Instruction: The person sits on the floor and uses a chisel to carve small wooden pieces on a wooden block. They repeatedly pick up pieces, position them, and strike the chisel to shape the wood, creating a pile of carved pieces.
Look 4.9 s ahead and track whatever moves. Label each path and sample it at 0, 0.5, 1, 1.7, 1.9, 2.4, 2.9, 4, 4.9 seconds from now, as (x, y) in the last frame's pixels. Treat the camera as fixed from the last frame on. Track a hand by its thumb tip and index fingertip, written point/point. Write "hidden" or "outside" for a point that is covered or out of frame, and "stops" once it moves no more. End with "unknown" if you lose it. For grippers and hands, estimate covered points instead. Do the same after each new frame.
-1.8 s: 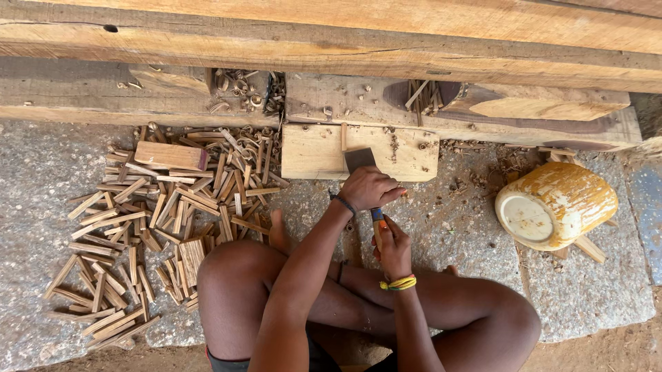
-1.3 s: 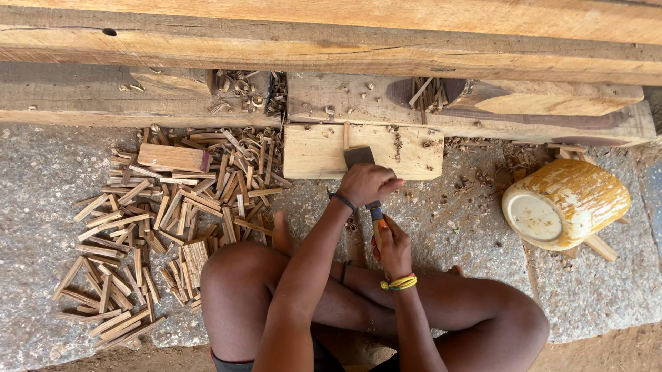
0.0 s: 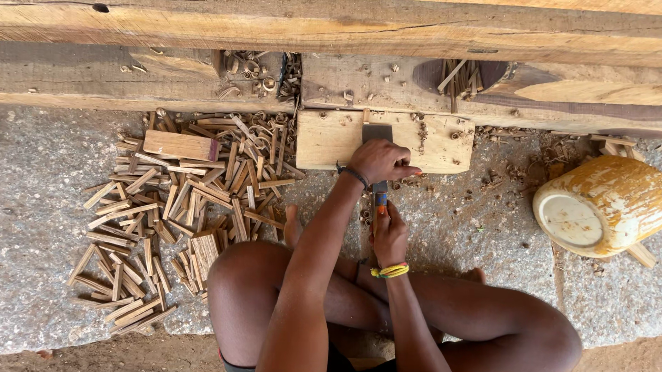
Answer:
wide-bladed chisel with orange and blue handle: (380, 182) (376, 171) (412, 191) (407, 192) (405, 192) (403, 191) (401, 193) (390, 194) (388, 197)
left hand: (419, 174)/(399, 165) (417, 158)/(394, 152) (368, 146)/(355, 123) (364, 143)/(350, 126) (368, 141)/(349, 121) (361, 138)/(358, 122) (360, 136)/(359, 120) (418, 172)/(416, 140) (423, 190)/(414, 182)
right hand: (385, 209)/(379, 202) (377, 192)/(370, 193) (409, 215)/(403, 207) (406, 218)/(403, 209) (405, 220)/(405, 211) (403, 218)/(403, 209) (401, 219)/(402, 209) (394, 226)/(396, 216) (396, 230)/(395, 216)

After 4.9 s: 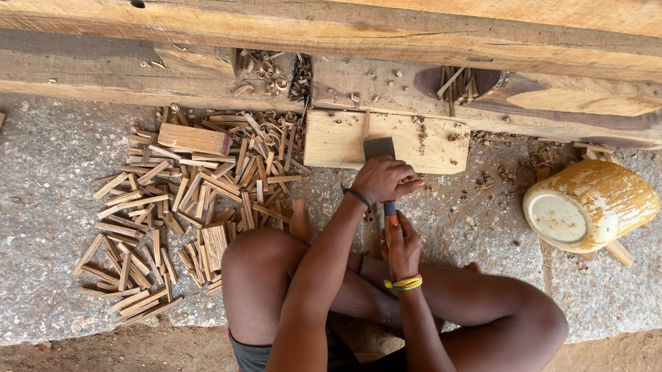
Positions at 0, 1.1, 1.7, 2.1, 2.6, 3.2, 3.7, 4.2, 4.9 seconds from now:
wide-bladed chisel with orange and blue handle: (387, 193) (379, 190) (370, 177) (402, 187) (392, 189) (391, 187) (393, 187) (377, 188) (375, 181)
left hand: (420, 186)/(411, 180) (415, 178)/(399, 176) (400, 152)/(385, 151) (358, 127)/(351, 110) (353, 125)/(345, 112) (363, 119)/(350, 123) (359, 108)/(348, 119) (415, 181)/(405, 169) (413, 169)/(397, 165)
right hand: (396, 223)/(394, 211) (382, 215)/(375, 209) (374, 202)/(369, 193) (402, 214)/(395, 206) (393, 212)/(390, 206) (392, 211)/(392, 205) (395, 210)/(394, 203) (382, 213)/(376, 207) (376, 202)/(368, 203)

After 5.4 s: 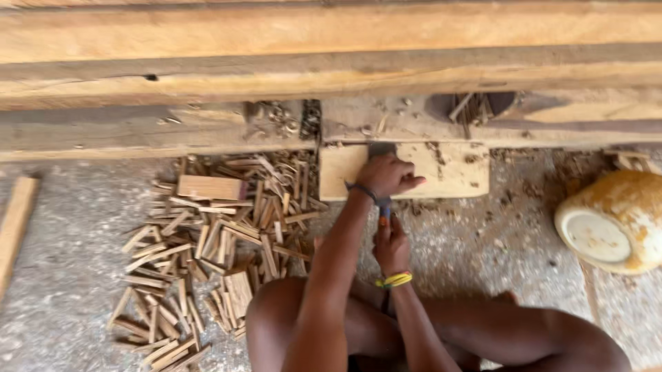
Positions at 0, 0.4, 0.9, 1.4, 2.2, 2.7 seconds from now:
wide-bladed chisel with orange and blue handle: (384, 195) (388, 195) (421, 216) (421, 215) (397, 213) (393, 210)
small thin wooden stick: (377, 156) (377, 156) (376, 151) (371, 143) stops
left hand: (423, 174)/(405, 175) (414, 187)/(404, 182) (376, 167)/(362, 138) (370, 157)/(360, 130) (429, 192)/(413, 190) (421, 188)/(414, 185)
right hand: (383, 219)/(380, 217) (395, 216)/(384, 213) (421, 241)/(417, 235) (422, 240)/(417, 233) (408, 242)/(409, 223) (401, 241)/(403, 222)

